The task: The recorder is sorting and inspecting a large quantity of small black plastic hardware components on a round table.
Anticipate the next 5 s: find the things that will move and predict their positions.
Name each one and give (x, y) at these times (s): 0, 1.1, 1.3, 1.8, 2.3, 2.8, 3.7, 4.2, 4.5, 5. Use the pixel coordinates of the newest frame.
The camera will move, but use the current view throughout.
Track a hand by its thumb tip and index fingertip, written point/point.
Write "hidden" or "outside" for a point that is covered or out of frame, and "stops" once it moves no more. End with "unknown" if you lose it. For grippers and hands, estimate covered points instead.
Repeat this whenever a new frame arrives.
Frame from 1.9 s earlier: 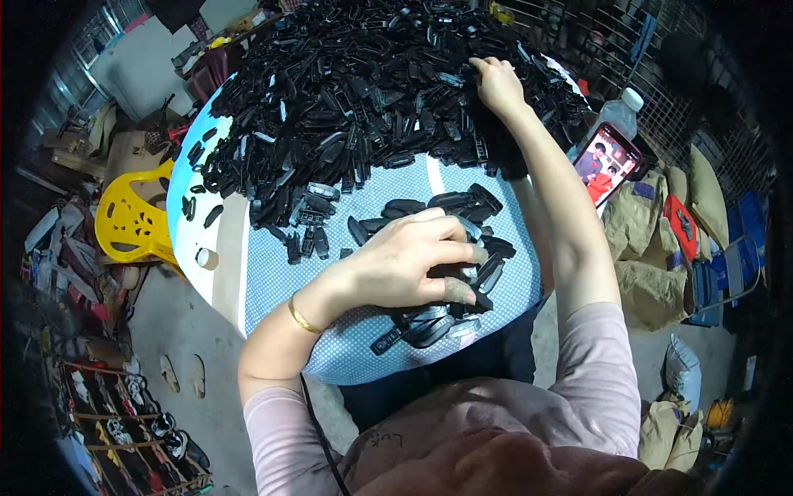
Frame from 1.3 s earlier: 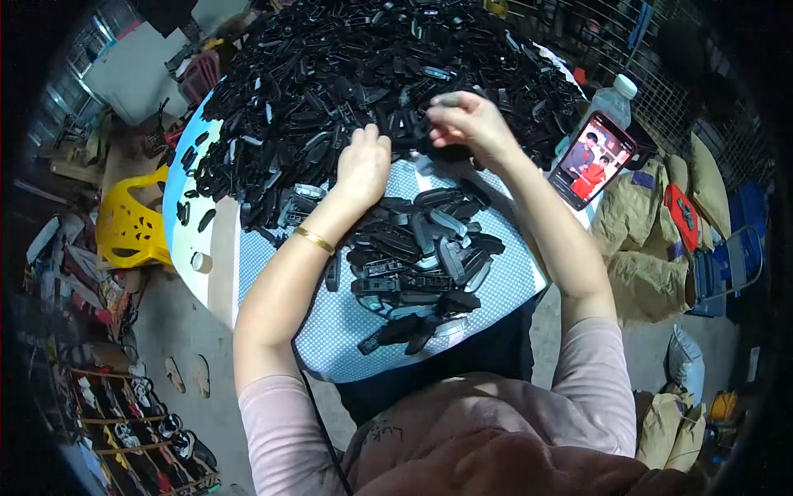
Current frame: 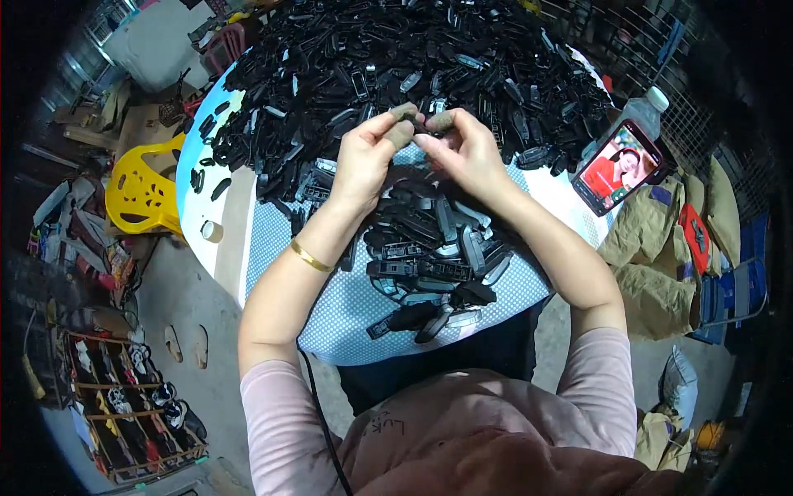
bunch of black plastic clips: (428, 288) (461, 323) (477, 349) hidden hidden hidden hidden hidden hidden hidden
bunch of black plastic clips: (428, 226) (428, 226) (428, 226) (443, 237) (458, 277) (449, 295) hidden hidden hidden hidden
left hand: (410, 126)/(416, 109) (455, 360)/(463, 301) (458, 389)/(474, 329) (399, 236)/(391, 193) (416, 281)/(414, 237) (440, 247)/(446, 220) (340, 224)/(299, 178) (380, 196)/(343, 149) stops
right hand: (421, 140)/(427, 133) (467, 356)/(469, 306) (474, 381)/(481, 337) (479, 212)/(470, 169) (536, 231)/(518, 218) (485, 269)/(468, 231) (466, 177)/(461, 158) outside outside outside

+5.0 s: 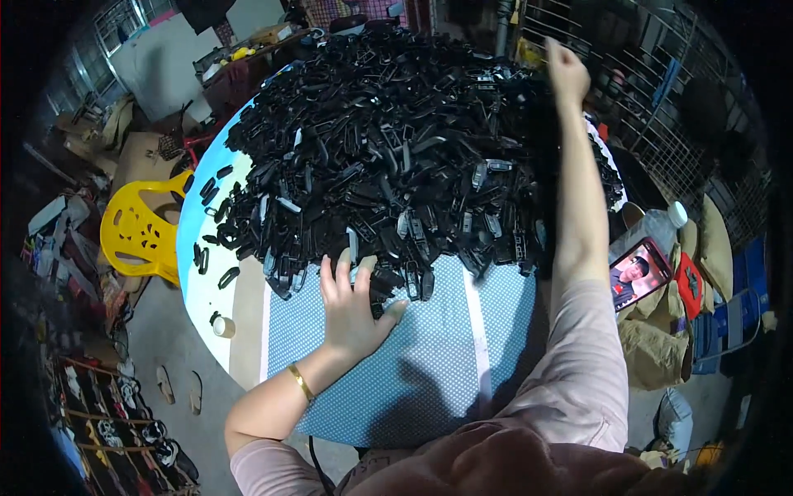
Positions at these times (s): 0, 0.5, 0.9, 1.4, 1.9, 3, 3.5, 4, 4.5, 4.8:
black plastic clip: hidden hidden hidden hidden (461, 303) (465, 305) (463, 312) (458, 341) (472, 407) (472, 407)
left hand: (403, 306)/(365, 261) (403, 307)/(380, 263) (423, 320)/(420, 283) (488, 347)/(491, 324) (450, 316)/(456, 302) (453, 309)/(457, 284) (455, 304)/(458, 279) (455, 337)/(466, 317) (413, 324)/(415, 308) (428, 313)/(425, 302)
right hand: (540, 49)/(542, 53) (493, 77)/(495, 79) (436, 132)/(439, 119) (519, 223)/(509, 209) (494, 295)/(497, 283) (466, 310)/(468, 284) (458, 317)/(469, 294) (456, 348)/(460, 322) (492, 302)/(484, 290) (473, 324)/(464, 309)

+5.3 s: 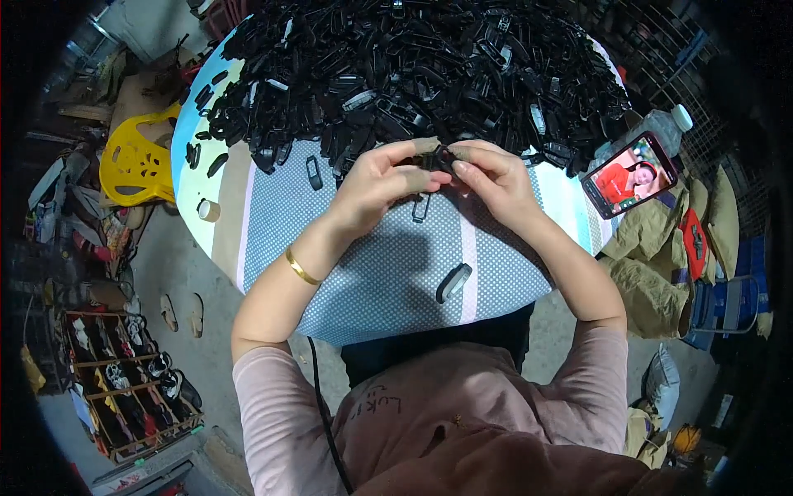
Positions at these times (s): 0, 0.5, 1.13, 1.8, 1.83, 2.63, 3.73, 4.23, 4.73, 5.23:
black plastic clip: (431, 160) (431, 162) (436, 182) (435, 255) stops
black plastic clip: hidden hidden hidden (413, 160) (418, 160) (432, 163) (439, 176) (448, 263) stops
black plastic clip: hidden hidden hidden hidden hidden hidden hidden (364, 192) (417, 183) (424, 160)
left hand: (421, 163)/(435, 147) (428, 178)/(432, 151) (427, 187)/(442, 169) (406, 178)/(418, 162) (408, 179)/(419, 163) (425, 177)/(433, 155) (427, 181)/(441, 164) (356, 203)/(377, 176) (419, 199)/(419, 180) (422, 173)/(430, 153)
right hand: (454, 170)/(442, 158) (453, 171)/(444, 165) (440, 210)/(437, 192) (454, 184)/(444, 155) (455, 180)/(445, 150) (458, 164)/(449, 156) (440, 200)/(440, 191) (460, 165)/(462, 154) (479, 157)/(484, 132) (462, 124)/(471, 104)

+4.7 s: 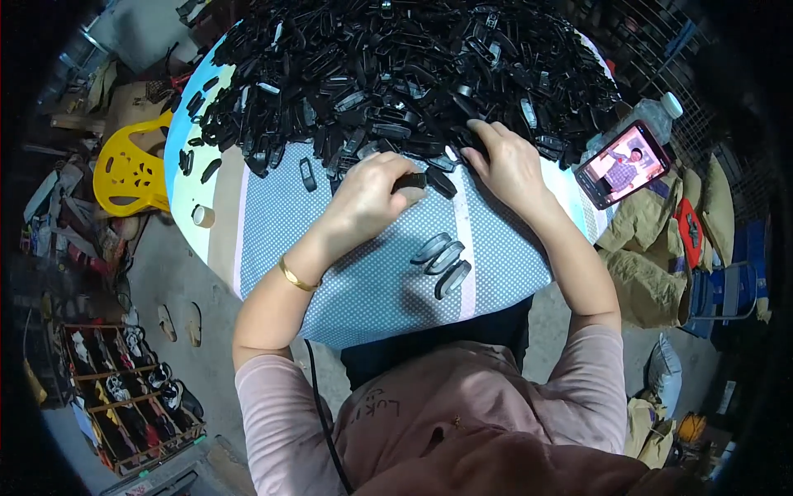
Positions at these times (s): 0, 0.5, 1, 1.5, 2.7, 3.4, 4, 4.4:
black plastic clip: (410, 181) (416, 158) (400, 142) (406, 148) (440, 206) (459, 232) stops
black plastic clip: hidden hidden hidden hidden hidden hidden (418, 195) (409, 160)
black plastic loop: hidden hidden hidden hidden (464, 146) (423, 147) (460, 140) (447, 125)
left hand: (413, 196)/(412, 177) (415, 170)/(422, 151) (402, 152)/(407, 135) (405, 156)/(410, 134) (448, 228)/(453, 195) (413, 162)/(406, 140) (423, 205)/(434, 185) (424, 169)/(428, 155)
right hand: (471, 153)/(475, 128) (453, 120)/(462, 100) (444, 129)/(443, 107) (420, 166)/(420, 143) (469, 149)/(469, 128) (446, 140)/(453, 139) (468, 147)/(454, 119) (453, 133)/(444, 115)

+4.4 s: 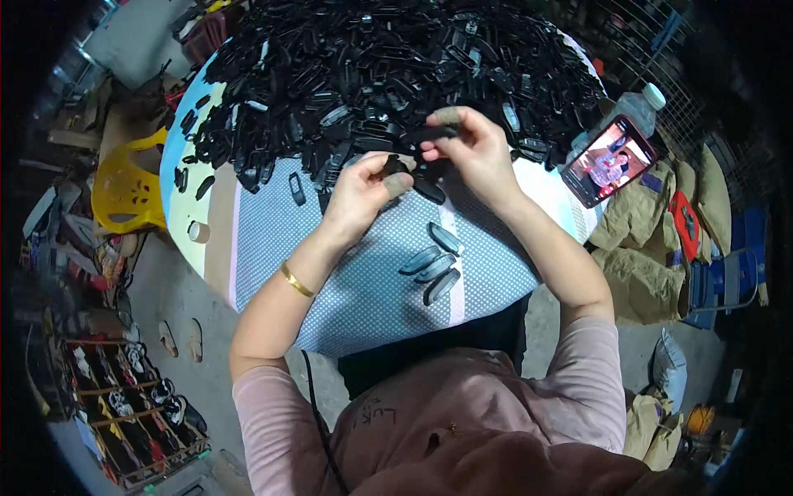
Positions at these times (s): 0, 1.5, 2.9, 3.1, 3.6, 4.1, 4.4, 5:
black plastic clip: (394, 170) (401, 170) (411, 250) stops
black plastic clip: hidden hidden (414, 188) (404, 172) (394, 154) (394, 158) (404, 165) (414, 227)
left hand: (408, 178)/(411, 164) (386, 174)/(399, 150) (416, 204)/(415, 180) (406, 184)/(405, 162) (390, 166)/(384, 135) (390, 165)/(386, 135) (384, 165)/(392, 140) (421, 223)/(430, 200)
right hand: (435, 141)/(425, 124) (402, 193)/(399, 171) (450, 135)/(440, 118) (425, 151)/(417, 135) (407, 169)/(404, 140) (401, 177)/(399, 148) (394, 193)/(402, 177) (473, 136)/(473, 125)

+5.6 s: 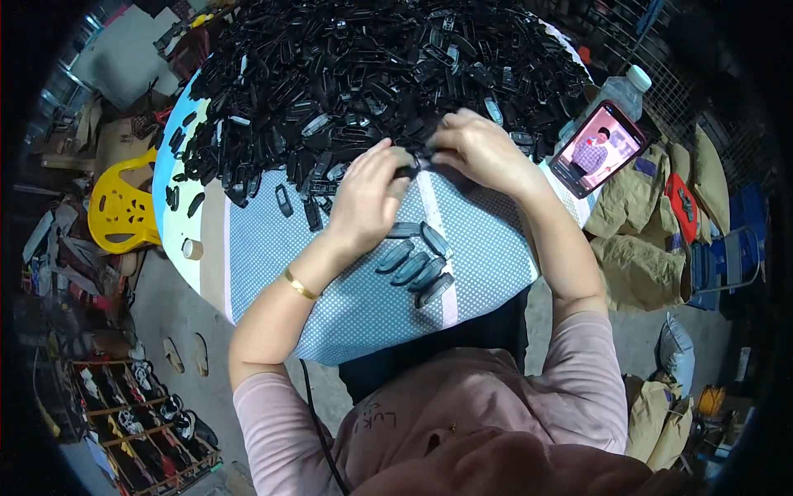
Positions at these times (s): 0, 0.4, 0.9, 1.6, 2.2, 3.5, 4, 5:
black plastic clip: (405, 170) (376, 162) (383, 157) (392, 192) (400, 224) stops
black plastic clip: hidden hidden hidden hidden hidden (380, 151) (384, 157) (391, 169)
left hand: (399, 180)/(404, 160) (378, 174)/(378, 141) (382, 169)/(382, 144) (391, 186)/(394, 157) (381, 174)/(394, 151) (387, 163)/(375, 134) (378, 167)/(379, 141) (376, 172)/(388, 152)
right hand: (442, 161)/(434, 144) (399, 166)/(388, 150) (399, 163)/(394, 151) (439, 199)/(433, 167) (449, 172)/(451, 155) (407, 144)/(394, 135) (395, 157)/(386, 154) (384, 194)/(395, 179)

